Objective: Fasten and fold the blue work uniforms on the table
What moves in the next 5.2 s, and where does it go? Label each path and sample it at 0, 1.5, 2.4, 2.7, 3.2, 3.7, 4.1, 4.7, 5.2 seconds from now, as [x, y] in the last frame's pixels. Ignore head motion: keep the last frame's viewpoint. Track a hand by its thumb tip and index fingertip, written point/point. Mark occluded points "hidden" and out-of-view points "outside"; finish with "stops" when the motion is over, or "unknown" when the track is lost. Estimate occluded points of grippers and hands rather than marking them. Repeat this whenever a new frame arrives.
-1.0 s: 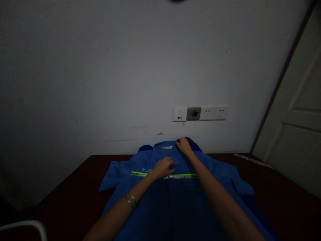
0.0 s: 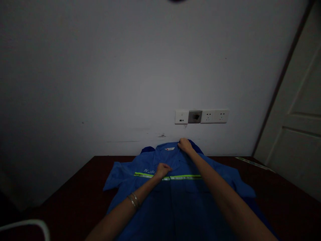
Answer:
light blue short-sleeved work shirt: [171, 196] [172, 212] [172, 193] [172, 193] [171, 194] [170, 197] [169, 198] [172, 202] [172, 204]
right hand: [180, 143]/[180, 143] [143, 189]/[142, 187] [117, 163]/[116, 161] [115, 164]/[116, 161] [111, 159]/[113, 158] [112, 151]/[117, 151] [114, 150]/[119, 151] [124, 148]/[127, 149] [149, 165]/[154, 165]

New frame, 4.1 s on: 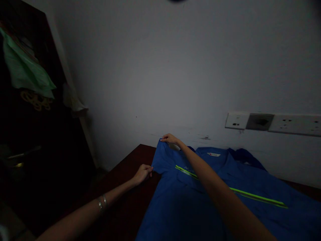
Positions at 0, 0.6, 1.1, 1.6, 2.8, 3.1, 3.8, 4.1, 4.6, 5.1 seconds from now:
left hand: [154, 166]/[151, 176] [156, 164]/[156, 166] [170, 189]/[169, 191] [168, 191]/[168, 191] [169, 175]/[165, 181] [167, 177]/[165, 180] [165, 178]/[163, 175] [176, 202]/[181, 193] [188, 209]/[193, 203] [258, 238]/[266, 234]
right hand: [160, 141]/[163, 143] [169, 141]/[170, 142] [193, 162]/[197, 164] [197, 174]/[197, 172] [208, 182]/[201, 176] [195, 159]/[191, 157] [189, 155]/[186, 151] [187, 169]/[184, 165] [254, 207]/[242, 199] outside

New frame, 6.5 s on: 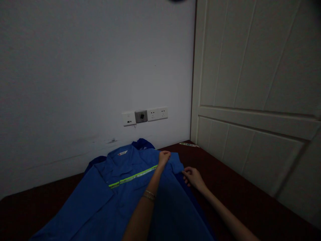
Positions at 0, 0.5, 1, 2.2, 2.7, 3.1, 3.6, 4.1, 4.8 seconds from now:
light blue short-sleeved work shirt: [133, 198] [132, 196] [132, 196] [133, 199] [131, 200] [126, 204] [127, 204] stops
left hand: [170, 153]/[171, 153] [175, 156]/[177, 151] [170, 143]/[171, 142] [151, 142]/[152, 142] [137, 149]/[138, 149] unknown
right hand: [182, 171]/[183, 172] [182, 170]/[183, 172] [182, 169]/[183, 167] [174, 169]/[173, 167] [167, 170]/[164, 167] [159, 195]/[153, 195] [160, 204]/[153, 208] [160, 204]/[156, 211] [168, 203]/[164, 208]

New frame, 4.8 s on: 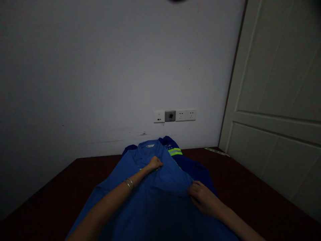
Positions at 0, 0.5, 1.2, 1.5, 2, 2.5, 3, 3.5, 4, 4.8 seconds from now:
left hand: [162, 165]/[160, 167] [164, 155]/[163, 157] [167, 157]/[168, 157] [164, 153]/[166, 154] [165, 154]/[164, 157] [168, 154]/[170, 155] [170, 152]/[169, 154] [169, 151]/[170, 149] [175, 170]/[172, 163] [175, 165]/[173, 157]
right hand: [194, 197]/[189, 200] [183, 174]/[183, 173] [188, 173]/[187, 174] [184, 174]/[185, 169] [188, 172]/[188, 175] [189, 175]/[189, 175] [170, 187]/[168, 185] [175, 191]/[171, 189] [198, 181]/[192, 175] [195, 175]/[193, 176]

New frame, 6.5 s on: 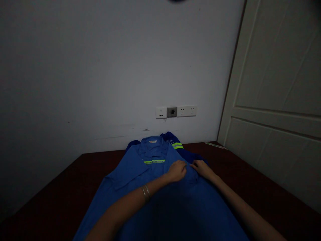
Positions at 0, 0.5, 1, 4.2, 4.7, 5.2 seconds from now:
light blue short-sleeved work shirt: [155, 181] [156, 182] [157, 184] [153, 223] [153, 216] [153, 202]
left hand: [187, 169]/[188, 165] [180, 161]/[175, 154] [170, 177]/[171, 167] outside outside [57, 202]/[67, 193]
right hand: [190, 164]/[192, 168] [192, 168]/[189, 162] [190, 188]/[184, 177] unknown

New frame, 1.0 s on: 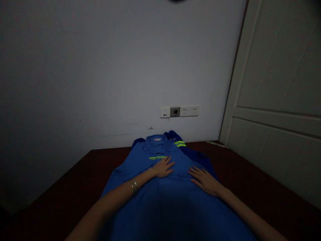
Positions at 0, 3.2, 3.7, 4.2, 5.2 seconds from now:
light blue short-sleeved work shirt: [161, 178] [160, 205] [161, 198] [160, 187] [160, 176]
left hand: [173, 171]/[174, 162] outside [66, 233]/[84, 209] [85, 181]/[91, 175] [109, 165]/[111, 169]

